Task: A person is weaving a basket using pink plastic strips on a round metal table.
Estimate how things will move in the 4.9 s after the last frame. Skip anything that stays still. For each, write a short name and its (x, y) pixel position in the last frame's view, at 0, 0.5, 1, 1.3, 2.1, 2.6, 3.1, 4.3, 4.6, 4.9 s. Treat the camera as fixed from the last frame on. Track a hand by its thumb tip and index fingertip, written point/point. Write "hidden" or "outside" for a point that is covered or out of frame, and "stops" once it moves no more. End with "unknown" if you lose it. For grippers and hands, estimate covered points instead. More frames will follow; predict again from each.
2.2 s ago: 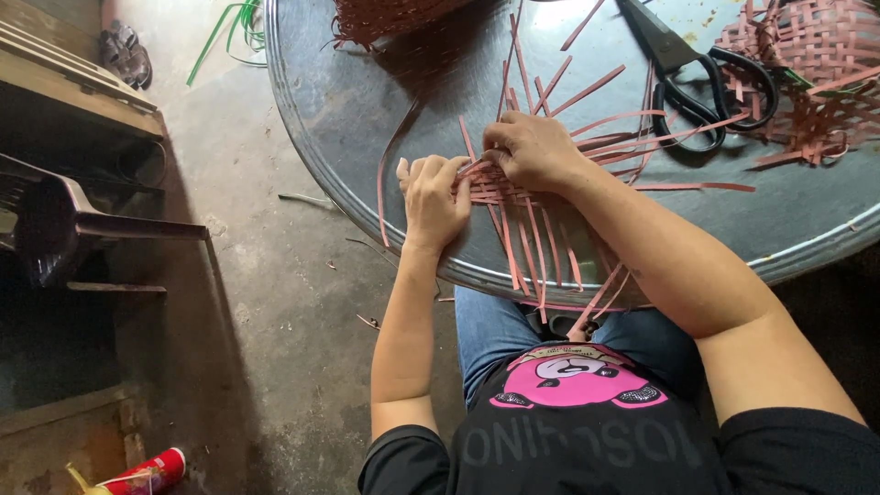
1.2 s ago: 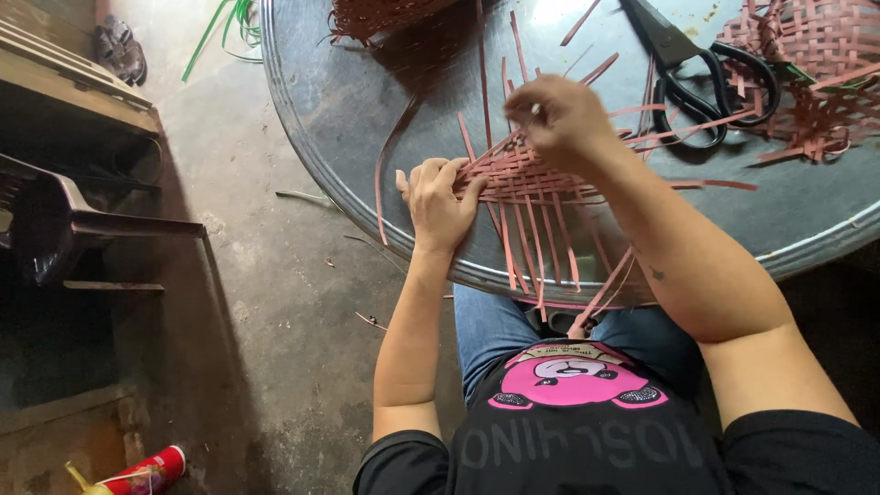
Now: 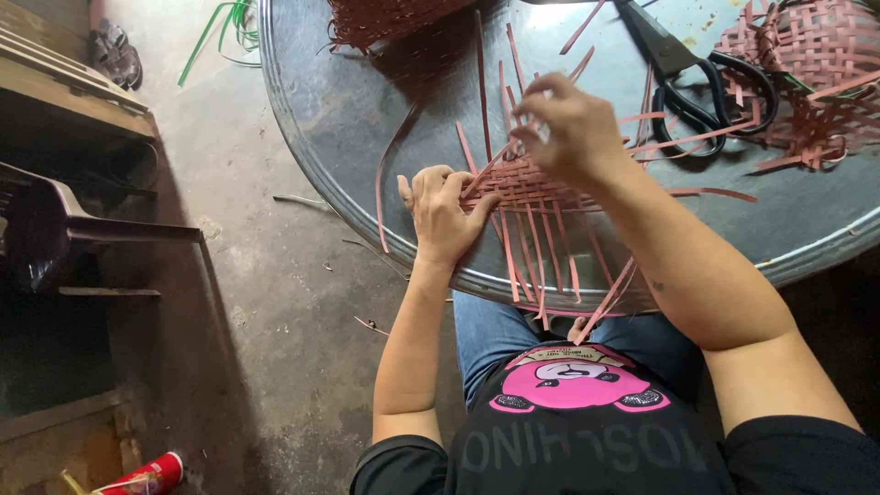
right hand: (510, 137)/(512, 119) (500, 158)/(501, 149) (509, 147)/(506, 145) (511, 144)/(510, 144) (506, 148)/(499, 149) (515, 141)/(498, 139) (505, 134)/(501, 128) (481, 171)/(485, 171) (479, 169)/(482, 165) (478, 169)/(479, 167)

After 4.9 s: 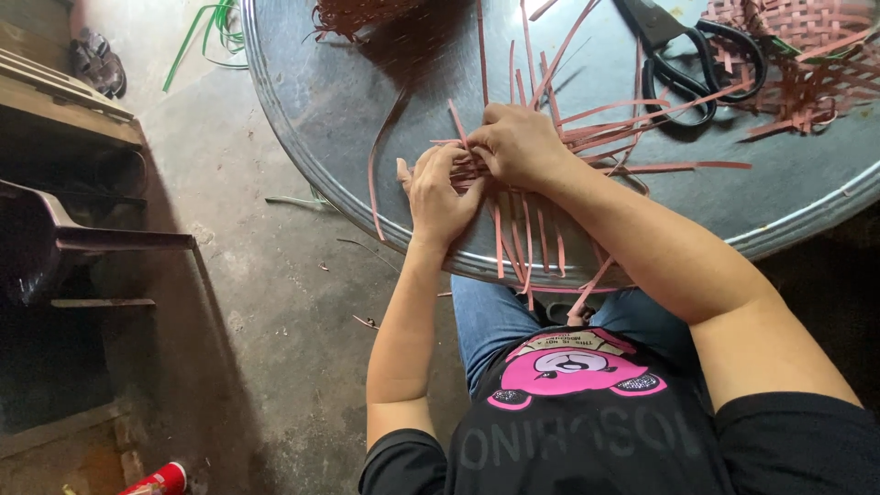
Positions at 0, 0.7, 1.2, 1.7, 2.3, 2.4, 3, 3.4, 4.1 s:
left hand: (486, 177)/(467, 156) (470, 94)/(457, 106) (453, 109)/(448, 107) (457, 111)/(466, 108) (470, 167)/(460, 148) (470, 164)/(464, 156) (467, 161)/(466, 160) (477, 160)/(467, 164) (478, 159)/(467, 163)
right hand: (473, 149)/(473, 148) (482, 147)/(477, 149) (473, 144)/(478, 147) (478, 143)/(486, 148) (474, 147)/(481, 148) (474, 147)/(478, 148) (440, 138)/(453, 143) (460, 132)/(454, 133) (454, 139)/(442, 145)

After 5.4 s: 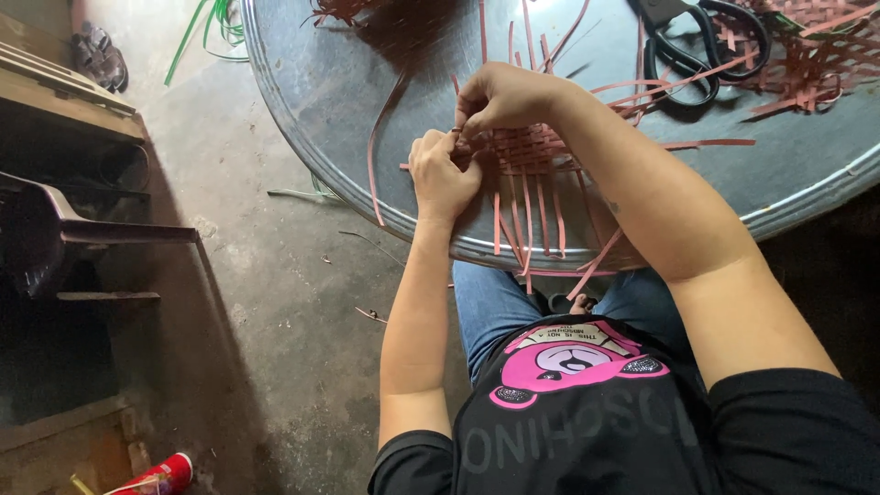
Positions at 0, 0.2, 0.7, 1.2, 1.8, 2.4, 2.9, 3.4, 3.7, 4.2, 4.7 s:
left hand: (469, 154)/(463, 156) (470, 155)/(462, 158) (470, 155)/(465, 138) (472, 151)/(464, 135) (473, 154)/(462, 135) (483, 148)/(459, 145) (489, 146)/(464, 127) (482, 158)/(461, 132) (471, 157)/(455, 139) (483, 161)/(463, 142) (485, 161)/(463, 141)
right hand: (464, 135)/(464, 134) (462, 136)/(463, 134) (464, 128)/(464, 130) (463, 123)/(464, 124) (466, 117)/(468, 115) (475, 99)/(469, 101) (519, 141)/(510, 117) (521, 152)/(510, 119) (521, 155)/(509, 119) (525, 153)/(509, 119) (527, 126)/(523, 118)

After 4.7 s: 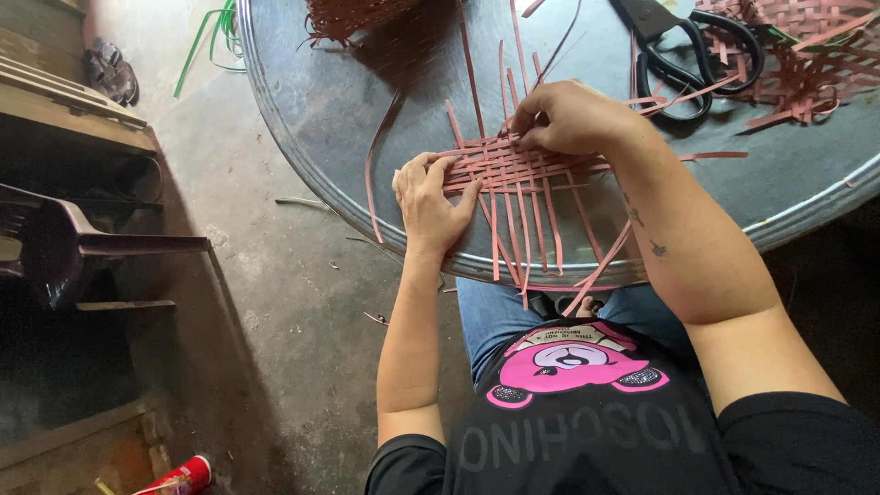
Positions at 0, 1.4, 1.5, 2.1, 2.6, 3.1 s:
left hand: (479, 180)/(456, 160) (437, 195)/(433, 192) (460, 192)/(458, 188) (478, 215)/(485, 212) (516, 203)/(512, 172) (546, 216)/(536, 175)
right hand: (519, 144)/(516, 136) (530, 126)/(522, 125) (527, 129)/(523, 126) (522, 120)/(528, 123) (521, 112)/(527, 109) (522, 134)/(514, 130)

